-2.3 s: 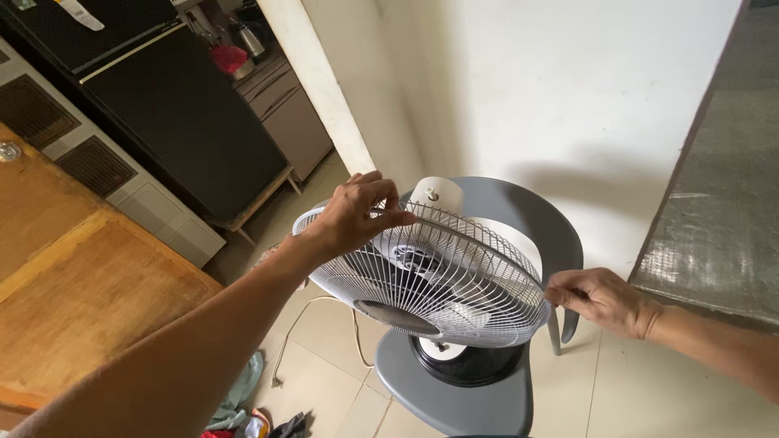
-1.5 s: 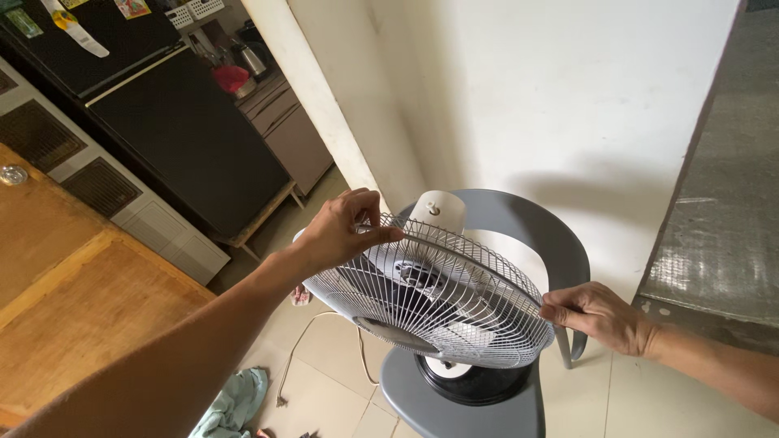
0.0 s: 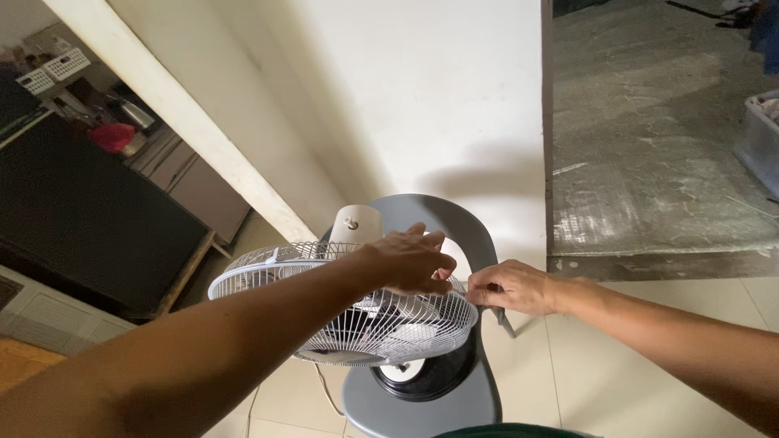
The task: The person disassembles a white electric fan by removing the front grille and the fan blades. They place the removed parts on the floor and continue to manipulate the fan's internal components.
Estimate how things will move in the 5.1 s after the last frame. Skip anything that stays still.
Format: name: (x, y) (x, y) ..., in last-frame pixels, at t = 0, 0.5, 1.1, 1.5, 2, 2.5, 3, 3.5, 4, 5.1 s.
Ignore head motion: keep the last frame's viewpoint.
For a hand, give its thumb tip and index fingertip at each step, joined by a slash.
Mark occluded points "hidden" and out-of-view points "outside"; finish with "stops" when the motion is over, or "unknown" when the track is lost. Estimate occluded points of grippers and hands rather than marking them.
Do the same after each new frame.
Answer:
left hand: (449, 293)/(441, 280) (444, 298)/(442, 283) (442, 296)/(438, 284) (443, 297)/(439, 285) (447, 298)/(439, 287) (441, 305)/(433, 294) (436, 308)/(433, 294) (449, 305)/(435, 292) (445, 307)/(433, 294) (442, 308)/(431, 297)
right hand: (468, 298)/(477, 305) (458, 299)/(474, 307) (466, 308)/(476, 304) (472, 306)/(471, 300) (468, 299)/(474, 309) (458, 305)/(474, 313) (452, 299)/(486, 308) (453, 299)/(477, 308) (450, 304)/(459, 306) (450, 306)/(454, 308)

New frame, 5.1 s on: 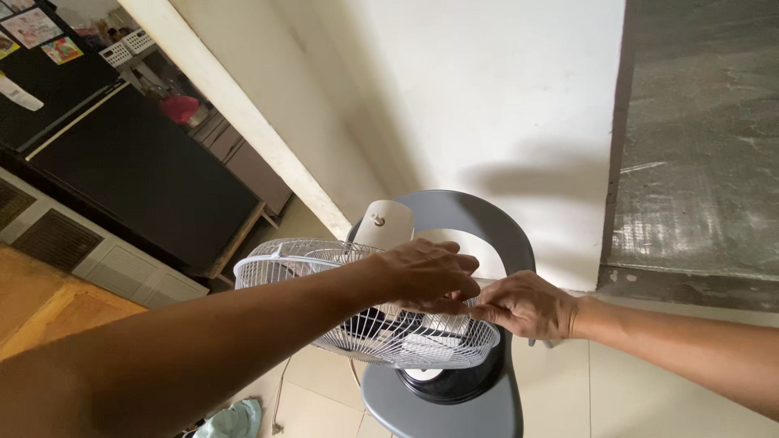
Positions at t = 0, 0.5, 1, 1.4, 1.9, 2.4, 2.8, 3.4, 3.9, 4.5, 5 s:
white electric fan: (376, 308) (379, 307) (378, 307) (388, 304) (375, 298) (359, 287) (379, 289) (405, 283) (413, 281) (411, 271) (413, 271)
left hand: (464, 319)/(455, 304) (464, 320)/(453, 304) (468, 318)/(451, 301) (469, 303)/(463, 278) (484, 323)/(480, 313) (466, 310)/(470, 322) (465, 303)/(425, 339) (460, 290)/(429, 341) (466, 278)/(442, 330) (472, 261)/(450, 320) (475, 256)/(456, 315)
right hand: (474, 318)/(479, 318) (472, 312)/(476, 321) (473, 314)/(490, 320) (505, 311)/(504, 307) (501, 309)/(499, 303) (504, 304)/(500, 301) (499, 312)/(499, 311) (499, 310)/(497, 313) (510, 296)/(509, 298) (497, 268)/(523, 272) (497, 268)/(518, 271)

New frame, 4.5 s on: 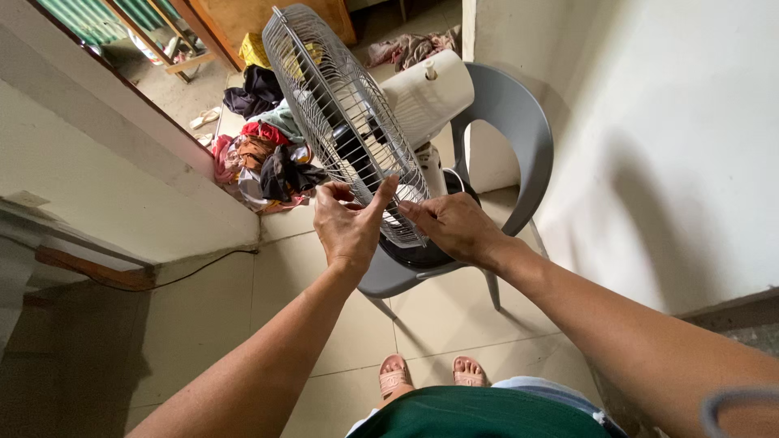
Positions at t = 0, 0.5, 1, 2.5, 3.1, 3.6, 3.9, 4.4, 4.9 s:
white electric fan: (365, 136) (365, 138) (369, 135) (363, 138) (365, 138) (372, 140) (372, 140) (354, 139) (343, 126)
left hand: (397, 181)/(351, 195) (402, 182)/(355, 197) (407, 175)/(359, 191) (409, 173)/(358, 187) (409, 176)/(360, 191) (309, 175)/(330, 206) (323, 182)/(349, 200) (272, 48)/(275, 38) (305, 37)/(294, 28)
right hand: (402, 208)/(431, 239) (404, 207)/(433, 235) (406, 201)/(437, 232) (403, 196)/(446, 236) (405, 201)/(447, 237) (459, 195)/(455, 191) (432, 208)/(428, 192) (312, 22)/(316, 13) (312, 11)/(324, 42)

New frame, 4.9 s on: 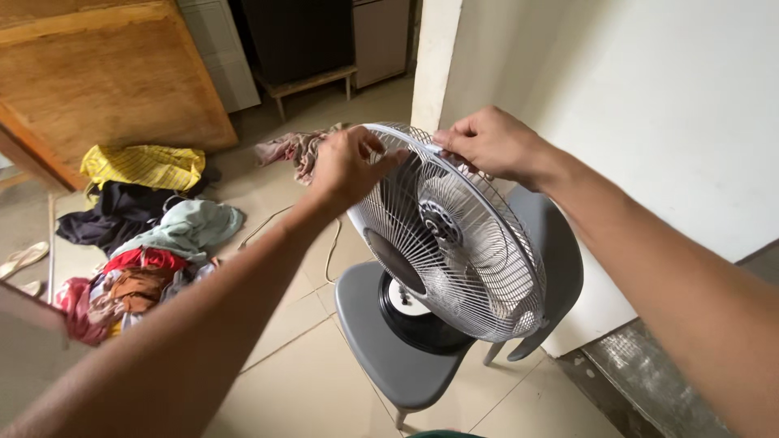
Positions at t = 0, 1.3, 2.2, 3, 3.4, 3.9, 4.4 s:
white electric fan: (444, 237) (439, 233) (447, 241) (408, 227) (397, 222) stops
left hand: (402, 159)/(372, 150) (417, 180)/(387, 183) (426, 181)/(387, 158) (349, 162)/(329, 169) (355, 166)/(330, 174) (346, 165)/(328, 168) (340, 161)/(321, 176)
right hand: (439, 137)/(442, 163) (440, 143)/(441, 158) (391, 124)/(402, 120) (354, 191)/(369, 133) (343, 195)/(368, 139) (342, 193)/(361, 140) (344, 189)/(366, 138)

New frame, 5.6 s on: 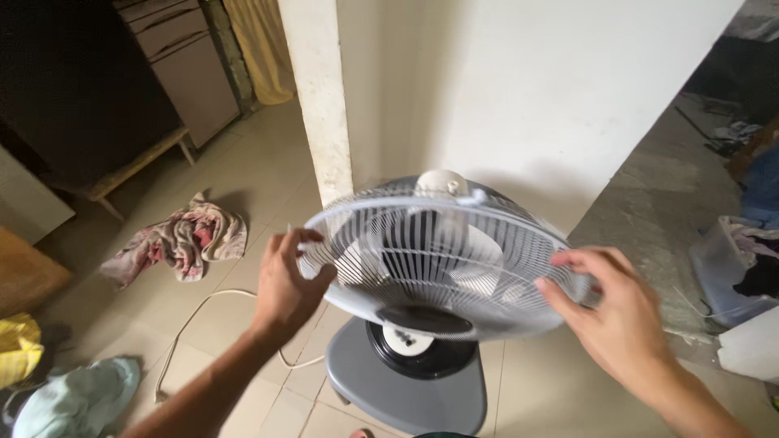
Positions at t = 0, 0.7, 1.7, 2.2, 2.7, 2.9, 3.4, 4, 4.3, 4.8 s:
white electric fan: (438, 265) (445, 285) (451, 289) (466, 286) (474, 283) (477, 282) (474, 282) stops
left hand: (332, 267)/(318, 240) (332, 239)/(323, 232) (596, 341)/(592, 320) (558, 309)/(554, 303) (572, 307)/(547, 294) (572, 304)/(549, 292) (569, 301)/(548, 292) (537, 346)/(531, 285) (534, 338)/(527, 284) (533, 341)/(525, 285)
right hand: (540, 285)/(556, 263) (536, 263)/(535, 269) (569, 311)/(559, 321) (561, 312)/(557, 317) (565, 307)/(550, 305) (570, 304)/(547, 304) (573, 305)/(542, 301) (576, 314)/(529, 288) (576, 308)/(529, 288) (555, 309)/(551, 313)

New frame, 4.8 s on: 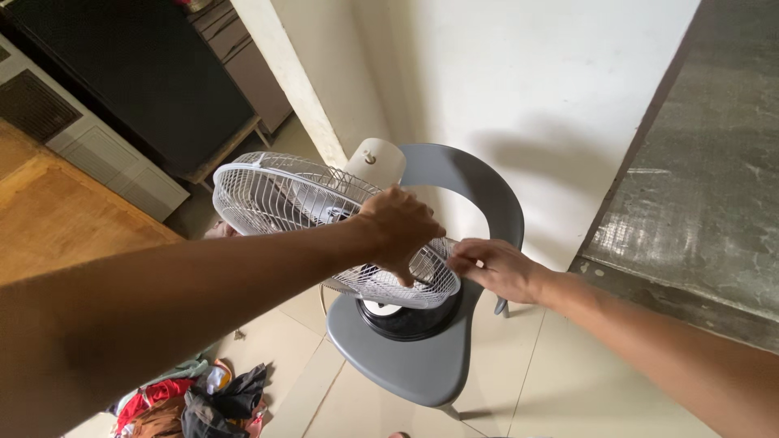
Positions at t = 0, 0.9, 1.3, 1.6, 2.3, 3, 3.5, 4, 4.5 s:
left hand: (405, 294)/(418, 238) (397, 298)/(428, 247) (397, 299)/(425, 246) (397, 300)/(429, 245) (389, 302)/(429, 247) stops
right hand: (447, 264)/(460, 269) (429, 260)/(470, 272) (426, 260)/(462, 274) (428, 260)/(456, 273) (427, 267)/(454, 277) (433, 255)/(440, 280) (428, 275)/(437, 277) (421, 262)/(469, 280) (435, 255)/(461, 282)

